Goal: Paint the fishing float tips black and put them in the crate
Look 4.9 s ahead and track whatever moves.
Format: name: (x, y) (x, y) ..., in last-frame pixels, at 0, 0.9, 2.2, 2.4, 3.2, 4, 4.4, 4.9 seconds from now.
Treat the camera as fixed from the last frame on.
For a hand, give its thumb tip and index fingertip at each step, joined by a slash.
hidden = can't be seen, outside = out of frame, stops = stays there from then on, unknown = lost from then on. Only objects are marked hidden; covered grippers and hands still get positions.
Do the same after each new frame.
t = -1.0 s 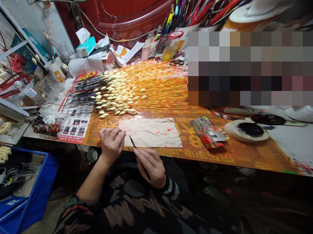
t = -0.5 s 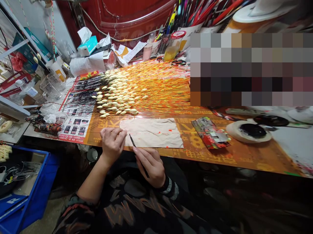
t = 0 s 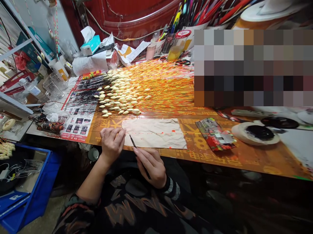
thin black paintbrush: (139, 156) (139, 156) (148, 169) hidden hidden (189, 156) (200, 154) (202, 155)
fishing float with cream body: (109, 132) (108, 132) (18, 133) outside hidden hidden hidden hidden
left hand: (124, 135)/(126, 130) (124, 136)/(126, 130) (27, 133)/(23, 127) outside unknown
right hand: (138, 157)/(135, 150) (138, 157)/(134, 150) (143, 166)/(143, 165) unknown

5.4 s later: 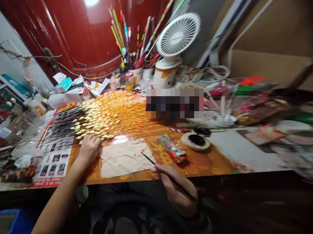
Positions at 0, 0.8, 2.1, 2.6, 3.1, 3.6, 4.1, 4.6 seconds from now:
thin black paintbrush: (166, 176) (161, 172) hidden hidden hidden (170, 166) (250, 169) (243, 145)
fishing float with cream body: hidden hidden (108, 166) (106, 167) (101, 167) (98, 164) (99, 161) (99, 160)
left hand: (101, 142)/(100, 144) (110, 155)/(115, 152) (70, 174)/(75, 168) (68, 174)/(73, 168) (61, 178)/(66, 168) (126, 162)/(133, 155) (134, 156)/(138, 151) (134, 156)/(138, 151)

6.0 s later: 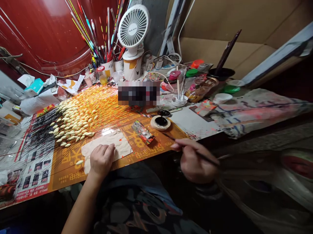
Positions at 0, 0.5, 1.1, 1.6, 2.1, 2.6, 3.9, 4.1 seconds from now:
thin black paintbrush: (188, 150) (160, 157) (158, 156) (158, 156) (159, 156) (152, 157) (147, 160) (148, 161)
right hand: (183, 145)/(175, 140) (153, 153)/(151, 148) (152, 153)/(150, 147) (151, 153)/(150, 147) (152, 154)/(150, 148) (148, 157)/(146, 150) (144, 159)/(141, 152) (144, 159)/(141, 153)

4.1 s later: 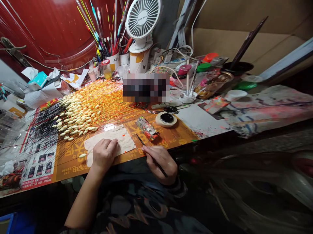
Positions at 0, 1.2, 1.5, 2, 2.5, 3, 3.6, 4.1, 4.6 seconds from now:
thin black paintbrush: (151, 156) (145, 160) (143, 159) (151, 161) (202, 124) (197, 125) (204, 125) (151, 162) (140, 161)
right hand: (147, 155)/(145, 149) (142, 159)/(139, 153) (141, 159)/(137, 152) (149, 159)/(145, 153) (193, 119)/(183, 119) (187, 120)/(181, 119) (193, 119)/(185, 118) (150, 162)/(144, 156) (138, 161)/(134, 154)

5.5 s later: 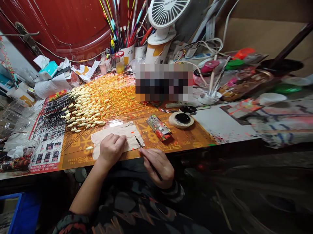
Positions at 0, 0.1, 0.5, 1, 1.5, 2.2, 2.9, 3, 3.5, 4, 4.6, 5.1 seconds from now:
thin black paintbrush: (148, 159) (148, 159) (145, 160) (144, 159) (142, 160) (140, 164) (143, 164) (142, 164) (137, 162) (137, 161) (133, 162) (132, 165)
left hand: (125, 140)/(125, 138) (125, 140)/(125, 138) (125, 140)/(125, 138) (125, 140)/(126, 138) (125, 140)/(126, 138) (113, 144)/(115, 140) (106, 146)/(108, 142) stops
right hand: (145, 158)/(143, 151) (145, 158)/(143, 151) (143, 161)/(140, 153) (142, 160)/(139, 152) (140, 161)/(136, 153) (137, 163)/(134, 158) (140, 163)/(137, 157) (140, 163)/(136, 157) (136, 163)/(133, 155) (135, 162)/(131, 155) (133, 164)/(128, 156) (131, 165)/(126, 159)

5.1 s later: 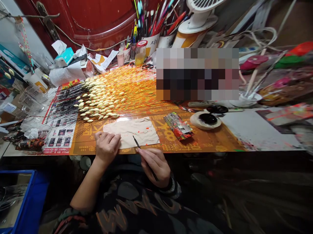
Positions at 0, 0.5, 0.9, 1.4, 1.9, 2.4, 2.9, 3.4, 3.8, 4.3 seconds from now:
thin black paintbrush: (145, 158) (143, 157) (141, 159) (140, 159) (137, 159) (136, 158) (139, 158) (140, 158) (135, 160) (132, 158)
right hand: (143, 158)/(140, 151) (141, 158)/(138, 149) (139, 159)/(135, 151) (138, 159)/(134, 151) (136, 159)/(132, 152) (135, 159)/(131, 151) (137, 159)/(135, 152) (138, 159)/(134, 151) (134, 160)/(128, 153) (132, 160)/(126, 152)

